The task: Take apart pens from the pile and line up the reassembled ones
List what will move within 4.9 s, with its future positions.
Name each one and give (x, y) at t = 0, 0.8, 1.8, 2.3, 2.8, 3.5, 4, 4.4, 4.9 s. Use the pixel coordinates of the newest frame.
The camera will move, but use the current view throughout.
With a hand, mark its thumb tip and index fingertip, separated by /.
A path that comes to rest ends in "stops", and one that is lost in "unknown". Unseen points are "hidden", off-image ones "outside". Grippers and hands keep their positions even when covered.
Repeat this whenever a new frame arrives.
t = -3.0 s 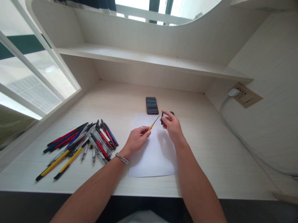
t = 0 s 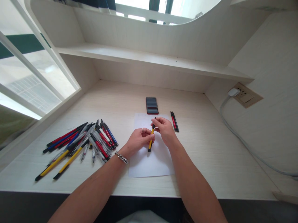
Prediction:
yellow pen: (151, 138) (151, 138) (151, 139) (142, 123) (166, 120) (177, 122) (179, 122) (174, 117) (167, 119)
black grip tip of yellow pen: (154, 125) (154, 124) (153, 127) (136, 114) (158, 128) (167, 130) (169, 130) (163, 116) (158, 118)
left hand: (156, 135)/(153, 136) (156, 134)/(154, 136) (156, 136)/(153, 138) (145, 122)/(145, 122) (154, 132)/(153, 129) (152, 133)/(152, 132) (150, 135)/(152, 133) stops
right hand: (153, 119)/(153, 122) (155, 118)/(151, 119) (152, 119)/(155, 125) (147, 132)/(149, 130) (173, 111)/(171, 113) (189, 110)/(181, 118) (187, 109)/(179, 116) (179, 110)/(170, 115) (158, 118)/(158, 118)

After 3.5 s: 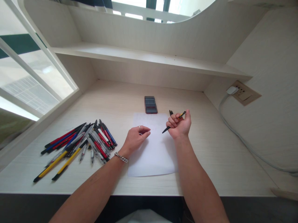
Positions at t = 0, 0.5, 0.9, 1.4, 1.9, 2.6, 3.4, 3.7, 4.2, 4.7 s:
yellow pen: (176, 121) (177, 121) (173, 116) (166, 118) (165, 118) (168, 120) (163, 121) (158, 119) (157, 131) (179, 119)
black grip tip of yellow pen: (166, 129) (168, 129) (162, 115) (157, 118) (157, 119) (160, 127) (154, 129) (150, 123) (147, 126) (176, 111)
left hand: (150, 132)/(150, 131) (149, 134)/(151, 132) (147, 134)/(150, 130) (147, 133)/(150, 132) (147, 134)/(151, 132) (147, 134)/(150, 131) (154, 133)/(154, 131) (148, 126)/(147, 126) (147, 126)/(145, 122) (151, 131)/(151, 128)
right hand: (188, 109)/(180, 117) (186, 107)/(178, 115) (178, 109)/(169, 115) (157, 117)/(157, 117) (157, 118)/(157, 119) (178, 109)/(166, 116) (177, 111)/(162, 119) (168, 112)/(165, 114) (158, 134)/(156, 131) (179, 120)/(179, 119)

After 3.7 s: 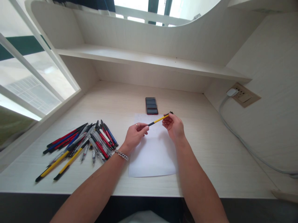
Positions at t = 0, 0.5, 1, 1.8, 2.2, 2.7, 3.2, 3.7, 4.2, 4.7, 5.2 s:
yellow pen: (159, 120) (157, 132) (180, 120) (177, 122) stops
black grip tip of yellow pen: (151, 124) (148, 127) (177, 112) (175, 115) stops
red pen: (65, 137) (65, 137) (65, 137) (65, 137) (65, 137) (65, 137) (65, 137) (64, 137) (69, 125) (149, 133) (151, 135)
black grip tip of red pen: hidden hidden hidden hidden hidden (82, 127) (82, 127) (82, 127) (80, 115) (151, 125) (152, 127)
left hand: (149, 127)/(148, 126) (148, 126)/(146, 123) (152, 131)/(152, 128) (152, 133)/(153, 132) (152, 133)/(153, 132) (142, 129)/(144, 129) (67, 130)/(68, 129) (68, 135)/(70, 135) (76, 127)/(75, 127) (148, 135)/(148, 135) (150, 135)/(149, 137)
right hand: (169, 113)/(166, 115) (159, 134)/(157, 132) (180, 121)/(180, 120) (178, 122)/(177, 123) (178, 120)/(178, 121) (150, 136)/(149, 134) (151, 136)/(150, 134) (151, 136)/(150, 134) (151, 135)/(149, 133) (157, 130)/(156, 127) (158, 129)/(156, 128)

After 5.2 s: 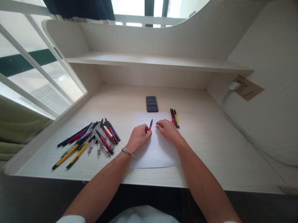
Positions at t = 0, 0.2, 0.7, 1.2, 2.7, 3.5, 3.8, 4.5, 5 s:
red pen: (149, 129) (148, 133) (148, 133) (146, 133) (148, 136) (149, 135) (148, 135) (148, 136) (145, 139)
black grip tip of red pen: (151, 123) (151, 123) (151, 122) (149, 119) (151, 122) (151, 121) (151, 119) (151, 121) (158, 111)
left hand: (150, 130)/(149, 132) (146, 129)/(147, 131) (146, 130)/(147, 132) (150, 125)/(152, 130) (155, 129)/(153, 130) (154, 129)/(153, 129) (154, 129)/(154, 129) (154, 130)/(154, 126) (152, 131)/(153, 128)
right hand: (158, 125)/(156, 125) (159, 124)/(157, 125) (147, 120)/(153, 124) (149, 115)/(148, 118) (150, 116)/(151, 118) (150, 116)/(151, 118) (152, 115)/(150, 117) (151, 118)/(151, 117) (159, 108)/(158, 107)

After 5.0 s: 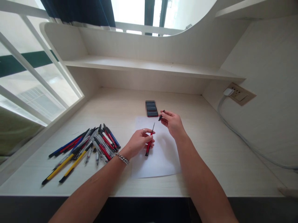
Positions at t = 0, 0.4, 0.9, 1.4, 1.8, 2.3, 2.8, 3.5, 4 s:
red pen: (149, 146) (144, 142) (146, 143) (147, 145) (146, 145) (148, 144) (149, 146) (148, 142) (146, 140)
black grip tip of red pen: (161, 116) (150, 125) stops
thin ink refill: (153, 128) (142, 124) (143, 125) (146, 128) (146, 128) (148, 129) (157, 125) (155, 123) (155, 123)
small pen spring: hidden hidden (148, 121) (154, 126) stops
left hand: (154, 137)/(155, 134) (148, 133)/(147, 130) (150, 134)/(150, 131) (152, 136)/(151, 133) (150, 136)/(150, 133) (152, 135)/(152, 133) (154, 136)/(153, 134) (151, 132)/(150, 127) (150, 133)/(148, 127)
right hand: (161, 113)/(160, 112) (149, 125)/(149, 126) (149, 121)/(148, 120) (153, 121)/(153, 123) (152, 124)/(150, 126) (149, 129)/(148, 130) (157, 123)/(157, 124) (150, 125)/(149, 129) (147, 129)/(147, 133)

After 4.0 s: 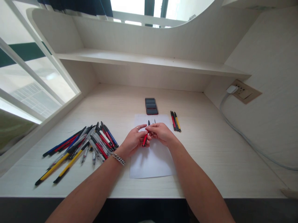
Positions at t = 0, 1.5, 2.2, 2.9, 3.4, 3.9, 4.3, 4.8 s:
red pen: (145, 139) (150, 137) (163, 128) (164, 128) (164, 128) (156, 125) (144, 128) (147, 131)
left hand: (149, 132)/(147, 126) (148, 129)/(147, 125) (150, 131)/(148, 128) (146, 126)/(149, 129) (149, 128)/(150, 127) (150, 129)/(150, 125) (146, 125)/(147, 125) (149, 128)/(151, 127)
right hand: (146, 128)/(146, 132) (148, 132)/(149, 132) (162, 125)/(162, 123) (168, 122)/(166, 122) (162, 125)/(164, 125) (155, 122)/(155, 125) (154, 122)/(152, 124) (159, 126)/(156, 126)

